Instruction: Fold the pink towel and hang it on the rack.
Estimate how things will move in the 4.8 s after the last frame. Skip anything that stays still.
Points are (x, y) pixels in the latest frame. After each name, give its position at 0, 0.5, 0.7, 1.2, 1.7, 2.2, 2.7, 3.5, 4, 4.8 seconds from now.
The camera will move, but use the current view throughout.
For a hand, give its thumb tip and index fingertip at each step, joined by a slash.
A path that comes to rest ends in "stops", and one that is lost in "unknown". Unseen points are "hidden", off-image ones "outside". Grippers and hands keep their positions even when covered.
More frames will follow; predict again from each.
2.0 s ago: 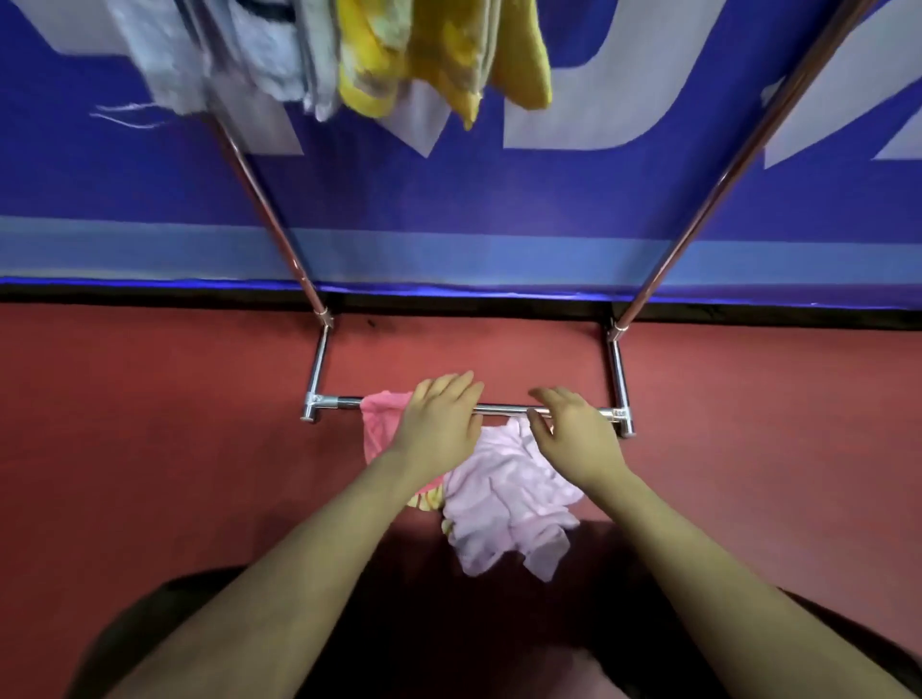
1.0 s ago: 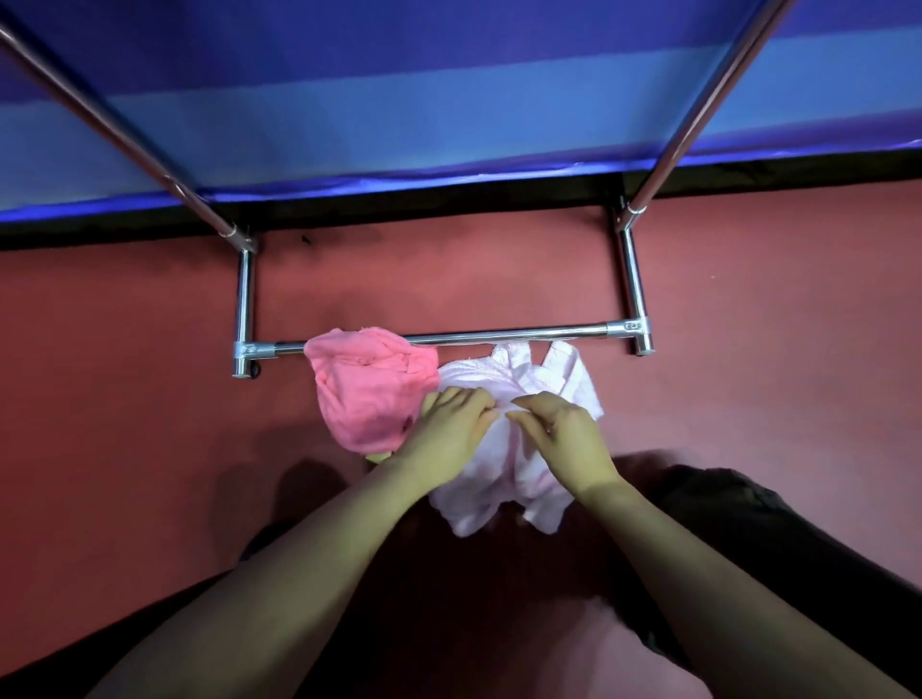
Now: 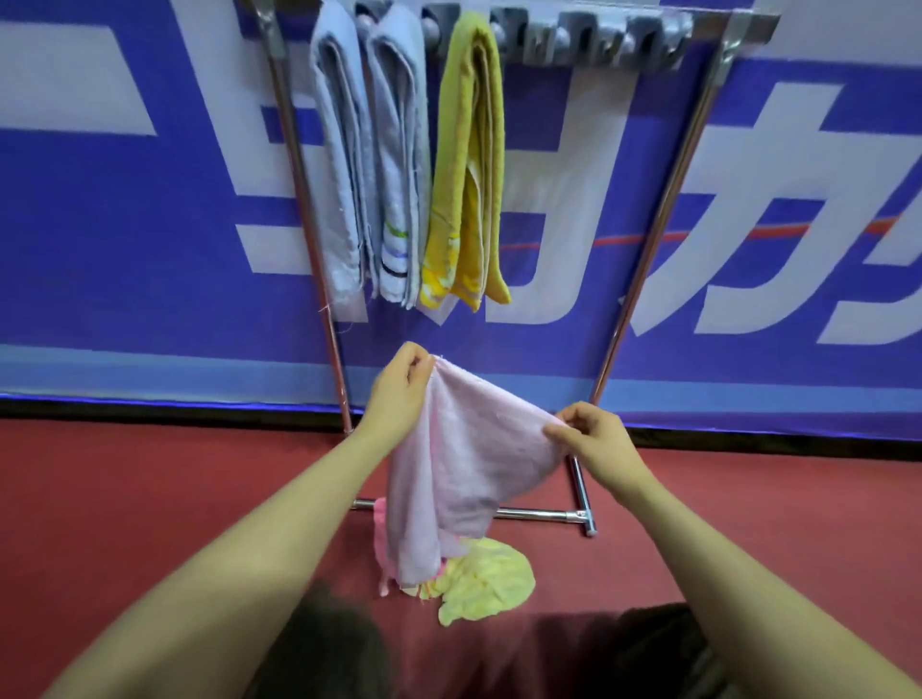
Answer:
light pink towel: (458, 461) (489, 482) (499, 492) (502, 432) (502, 441) (500, 421) (504, 442) (487, 403) (460, 449) (481, 438)
left hand: (429, 358)/(426, 373) (484, 376)/(479, 365) (503, 345)/(506, 341) (528, 248)/(530, 261) (494, 233)/(489, 271) (483, 162)/(483, 183) (537, 282)/(530, 270) (447, 220)/(449, 233) (520, 262)/(521, 277) (442, 267)/(447, 243)
right hand: (545, 427)/(555, 433) (488, 334)/(494, 342) (505, 309)/(510, 316) (554, 292)/(549, 278) (521, 239)/(513, 242) (539, 283)/(536, 286) (551, 269)/(550, 284) (561, 295)/(562, 309) (531, 251)/(521, 257) (554, 240)/(549, 244)

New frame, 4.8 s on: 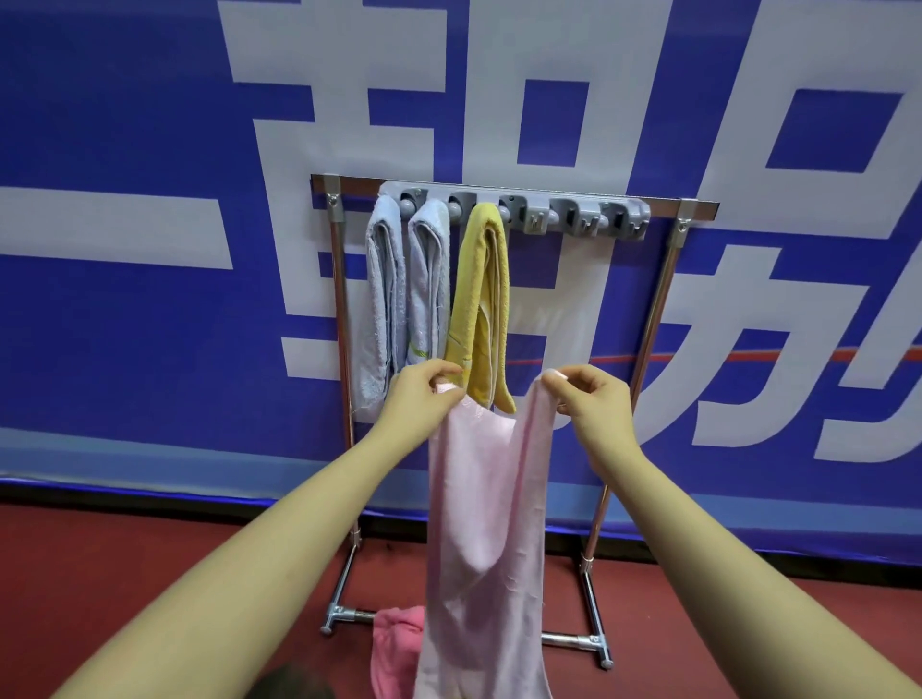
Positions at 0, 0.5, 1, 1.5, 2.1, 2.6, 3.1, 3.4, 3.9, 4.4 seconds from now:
light pink towel: (487, 540) (495, 546) (497, 537) (479, 539) (519, 511) (517, 516) (499, 505) (503, 516) (525, 516) (503, 520)
left hand: (458, 389)/(462, 370) (505, 383)/(510, 378) (509, 383)/(509, 380) (513, 378)/(511, 388) (504, 408)/(488, 408) (471, 355)/(468, 361) (470, 352)/(463, 359) (466, 381)/(484, 374) (468, 419)/(508, 387) (518, 383)/(518, 379)
right hand: (547, 372)/(542, 375) (516, 384)/(511, 383) (521, 383)/(507, 382) (513, 382)/(502, 376) (570, 348)/(560, 345) (586, 339)/(576, 339) (592, 352)/(586, 353) (580, 356)/(573, 357) (583, 362)/(576, 361) (547, 361)/(542, 357)

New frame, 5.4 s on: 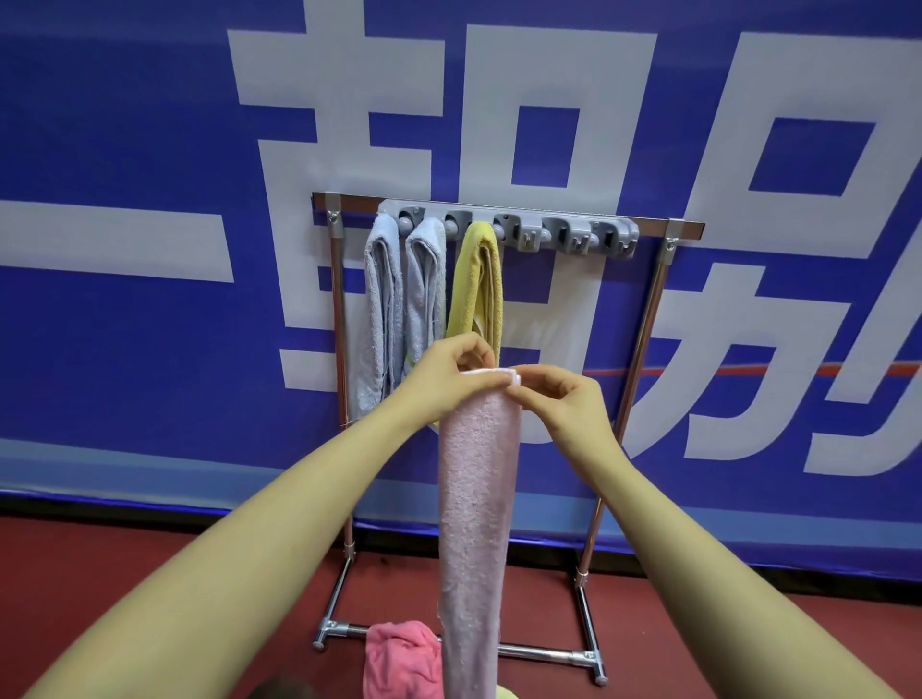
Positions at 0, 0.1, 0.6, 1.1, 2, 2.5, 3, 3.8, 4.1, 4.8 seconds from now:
light pink towel: (475, 526) (471, 524) (492, 505) (484, 503) (515, 474) (480, 489) (463, 467) (473, 479) (485, 484) (502, 463)
left hand: (515, 374)/(498, 371) (512, 367)/(501, 360) (487, 355)/(483, 345) (497, 333)/(486, 335) (489, 390)/(490, 382) (500, 335)/(504, 330) (470, 308)/(471, 304) (453, 314)/(450, 322) (467, 343)/(476, 374) (514, 327)/(508, 327)
right hand: (509, 387)/(506, 370) (514, 376)/(510, 360) (534, 354)/(534, 333) (522, 352)/(531, 332) (539, 281)/(540, 271) (564, 316)/(551, 317) (496, 375)/(480, 378) (498, 369)/(499, 378) (515, 336)/(516, 340) (527, 364)/(542, 310)

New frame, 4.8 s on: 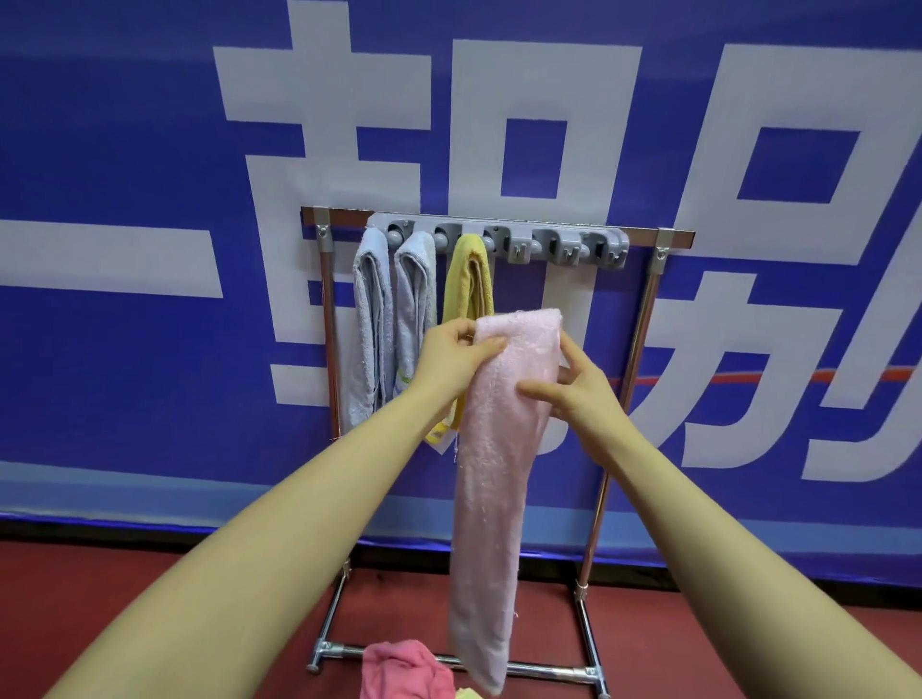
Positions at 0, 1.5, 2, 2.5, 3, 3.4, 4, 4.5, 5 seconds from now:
light pink towel: (494, 483) (489, 520) (484, 487) (532, 510) (476, 498) (519, 497) (504, 501) (515, 474) (511, 485)
left hand: (504, 343)/(498, 342) (489, 384)/(495, 350) (485, 333)/(471, 306) (499, 375)/(492, 354) (494, 359)/(480, 339) (487, 365)/(468, 355) (498, 364)/(496, 347) (497, 394)/(477, 319) (492, 370)/(500, 325)
right hand: (517, 380)/(532, 325) (543, 357)/(547, 357) (523, 372)/(542, 363) (541, 360)/(562, 356) (536, 372)/(531, 376) (529, 367)/(526, 362) (536, 375)/(539, 350) (527, 378)/(546, 324) (537, 379)/(556, 335)

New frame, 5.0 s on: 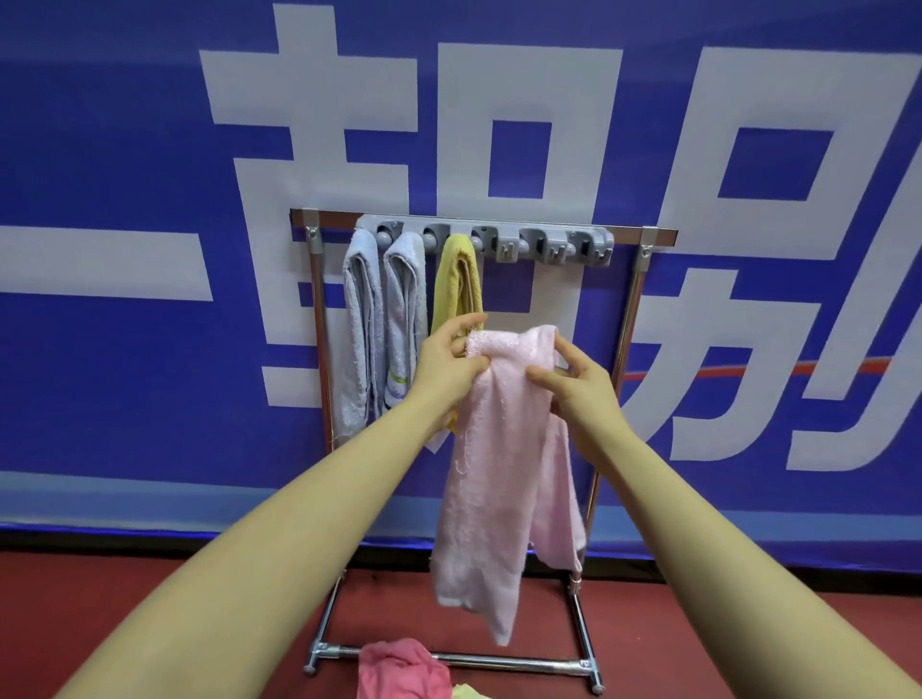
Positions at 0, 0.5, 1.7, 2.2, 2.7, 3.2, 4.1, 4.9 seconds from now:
light pink towel: (501, 478) (491, 484) (524, 500) (504, 472) (509, 502) (500, 457) (516, 350) (500, 349)
left hand: (481, 367)/(488, 322) (489, 375)/(476, 316) (504, 374)/(502, 348) (499, 365)/(512, 336) (515, 361)/(508, 331) (508, 351)/(510, 317) (519, 233)/(516, 246) (502, 228)/(497, 230)
right hand: (525, 375)/(543, 332) (512, 389)/(521, 337) (544, 381)/(552, 346) (546, 371)/(549, 365) (563, 346)/(544, 356) (527, 344)/(523, 357) (542, 225)/(535, 232) (521, 247)/(524, 247)

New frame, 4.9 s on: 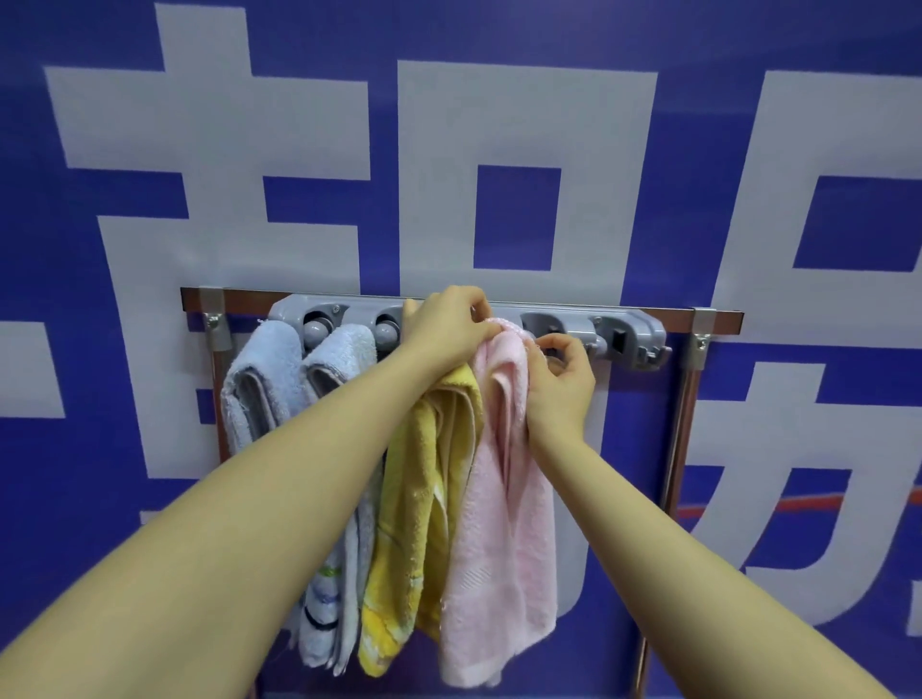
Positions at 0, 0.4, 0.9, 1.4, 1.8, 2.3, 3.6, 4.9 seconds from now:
light pink towel: (501, 512) (488, 515) (498, 514) (517, 527) (507, 529) (499, 504) (484, 498) (499, 490)
left hand: (498, 313)/(491, 316) (490, 321)/(492, 325) (480, 343)/(502, 339) (490, 394)/(487, 359) (484, 396)/(495, 356) (456, 437)/(447, 377) (445, 441)/(423, 354) (409, 540)/(400, 499)
right hand: (529, 342)/(534, 344) (527, 364)/(522, 361) (512, 373)/(506, 362) (549, 374)/(529, 355) (532, 381)/(513, 365) (493, 444)/(508, 444) (466, 504)/(487, 464) (484, 551)/(503, 543)

